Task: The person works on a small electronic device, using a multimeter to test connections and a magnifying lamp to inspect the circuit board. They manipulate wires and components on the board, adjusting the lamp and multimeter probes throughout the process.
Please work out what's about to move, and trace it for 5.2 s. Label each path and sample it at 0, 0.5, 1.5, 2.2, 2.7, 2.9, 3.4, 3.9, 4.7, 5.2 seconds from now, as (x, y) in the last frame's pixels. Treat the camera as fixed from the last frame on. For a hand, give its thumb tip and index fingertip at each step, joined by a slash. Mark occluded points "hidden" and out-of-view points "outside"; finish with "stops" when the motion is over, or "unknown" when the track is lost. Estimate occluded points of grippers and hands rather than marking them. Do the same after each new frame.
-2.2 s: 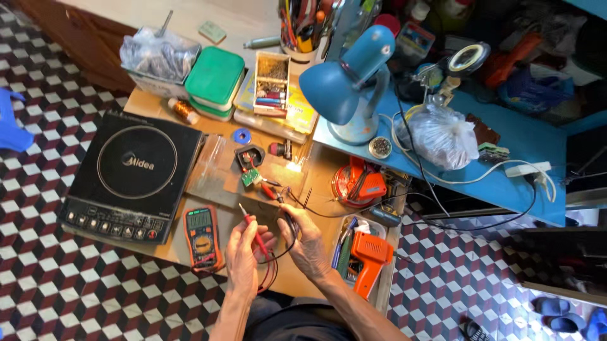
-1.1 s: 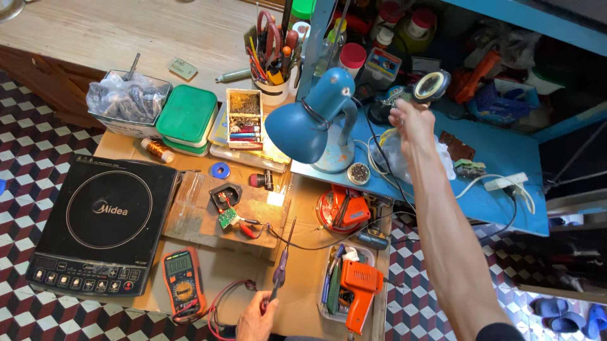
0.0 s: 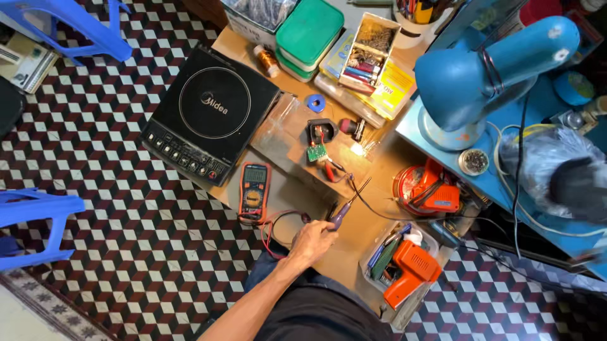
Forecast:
helping-hands magnifier stand: (580, 194) (357, 243) (275, 225) (249, 181) (184, 146) (204, 104) (245, 61) (222, 52) (212, 85) (232, 88)
black multimeter probe: (332, 215) hidden hidden hidden hidden (323, 205) stops
left hand: (337, 235)/(333, 223) (343, 237)/(338, 224) (271, 198)/(270, 182) (285, 201)/(280, 160) (219, 165)/(217, 140) (231, 131)/(227, 107) (261, 94)/(261, 79) (251, 106)/(261, 86) (249, 132)/(251, 119) (251, 113)/(248, 99)
right hand: (576, 149)/(562, 150) (365, 207)/(377, 214) (292, 170)/(313, 176) (236, 141)/(258, 140) (242, 216)/(249, 191) (313, 218)/(319, 206) (332, 254)/(333, 251) (277, 106)/(275, 110) (259, 132)/(262, 134) (360, 197)/(358, 195)

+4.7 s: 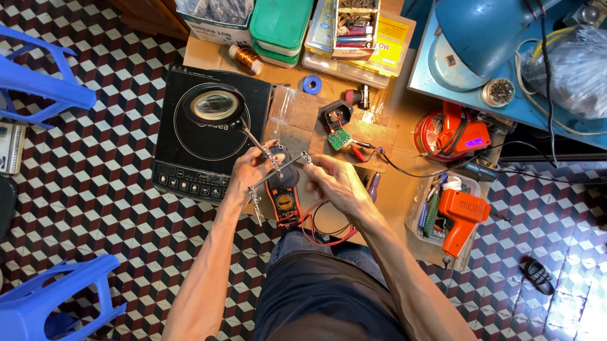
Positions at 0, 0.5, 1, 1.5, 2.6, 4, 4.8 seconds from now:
helping-hands magnifier stand: (256, 144) (255, 125) (248, 125) (253, 128) (255, 128) (254, 125) (251, 131)
left hand: (282, 159)/(276, 143) (270, 134)/(261, 120) (266, 133)/(258, 124) (273, 138)/(262, 129) (279, 139)/(271, 129) (276, 139)/(270, 131) (277, 141)/(268, 136)
right hand: (308, 166)/(306, 162) (429, 193)/(424, 189) (401, 172)/(406, 166) (383, 155)/(388, 148) (393, 145)/(387, 151) (395, 143)/(387, 149) (388, 147)/(384, 150)

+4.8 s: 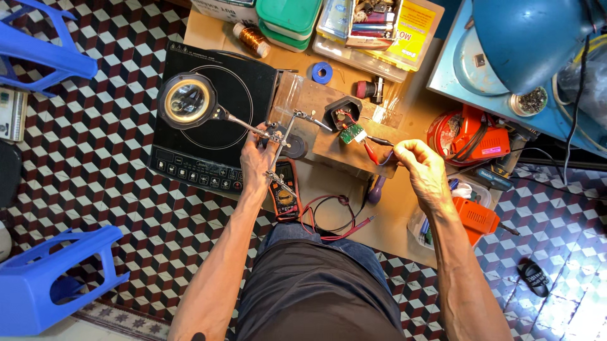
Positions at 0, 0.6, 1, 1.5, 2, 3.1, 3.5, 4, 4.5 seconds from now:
helping-hands magnifier stand: (250, 128) (258, 100) (275, 88) (283, 78) (288, 80) (312, 106) stops
green circuit board with black charger casing: (348, 125) (349, 128) (350, 128) (348, 123) (350, 122) (362, 135) stops
left hand: (279, 135)/(270, 128) (274, 114)/(267, 107) (282, 107)/(278, 100) (286, 94)/(287, 93) (284, 103)/(285, 86) (383, 168)/(380, 161) (381, 164)/(380, 158) stops
right hand: (398, 150)/(394, 151) (400, 147)/(396, 149) (399, 146)/(396, 147) (399, 142)/(395, 145) (399, 141)/(395, 143) (401, 148)/(399, 153) (402, 151)/(398, 154) (404, 153)/(402, 154) (413, 138)/(414, 134)

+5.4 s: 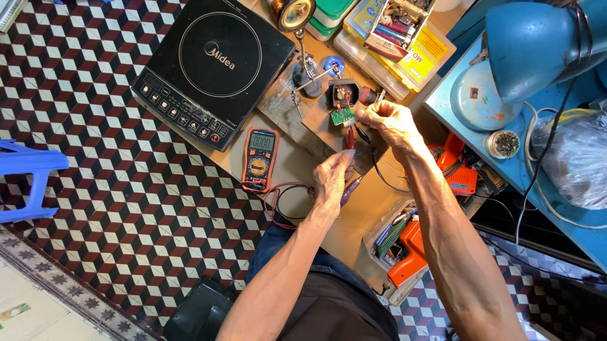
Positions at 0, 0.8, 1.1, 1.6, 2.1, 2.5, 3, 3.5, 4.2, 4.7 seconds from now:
left hand: (351, 152)/(352, 152) (356, 150)/(358, 150) (354, 152)/(355, 150) (351, 155)/(350, 149) (353, 152)/(349, 145) (353, 153)/(353, 148) (329, 134)/(323, 133) (330, 129)/(323, 125) stops
right hand: (356, 111)/(365, 119) (353, 113)/(361, 121) (366, 107)/(368, 116) (384, 181)/(384, 184) (372, 143)/(374, 136) (374, 145)/(375, 138) (368, 150)/(381, 140) (370, 150)/(381, 143) (377, 148)/(384, 141) (374, 152)/(380, 142)

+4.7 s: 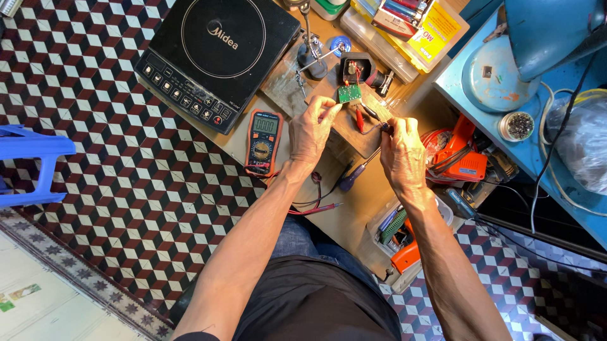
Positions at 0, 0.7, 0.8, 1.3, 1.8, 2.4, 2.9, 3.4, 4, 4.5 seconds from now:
red multimeter probe: (322, 208) (335, 224) (334, 224) (343, 209) (339, 184) (355, 123) (358, 114) (358, 110) stops
black multimeter probe: (343, 174) (351, 169) (355, 170) (344, 172) (316, 142) (336, 121) (335, 114) (337, 112) stops
left hand: (339, 107)/(333, 105) (350, 181)/(343, 170) (354, 177)/(346, 167) (351, 176)/(344, 171) (316, 153)/(319, 146) (328, 137)/(329, 122) (328, 129)/(330, 111) stops
right hand: (384, 131)/(390, 120) (342, 201)/(336, 210) (344, 206)/(337, 212) (356, 208)/(359, 208) (363, 166)/(355, 166) (351, 143)/(351, 144) (352, 131)/(351, 135) (350, 129)/(349, 133) stops

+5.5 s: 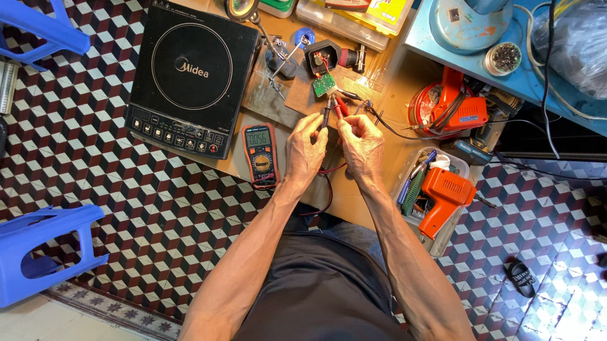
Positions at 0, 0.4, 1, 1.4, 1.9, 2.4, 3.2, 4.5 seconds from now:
red multimeter probe: (339, 111) (338, 111) (337, 110) (335, 112) (335, 113) (336, 113) (335, 111) (338, 154)
black multimeter probe: (326, 115) (326, 115) (325, 116) (325, 118) (325, 119) (325, 118) (325, 117) (330, 155)
left hand: (325, 131)/(321, 115) (325, 131)/(321, 115) (324, 130)/(319, 116) (324, 132)/(320, 118) (325, 132)/(321, 118) (325, 132)/(321, 119) (325, 131)/(321, 118) (328, 173)/(325, 160)
right hand: (341, 122)/(340, 126) (341, 121)/(340, 126) (342, 125)/(340, 129) (338, 122)/(338, 128) (338, 122)/(339, 127) (339, 122)/(339, 128) (338, 121)/(339, 127) (334, 162)/(330, 158)

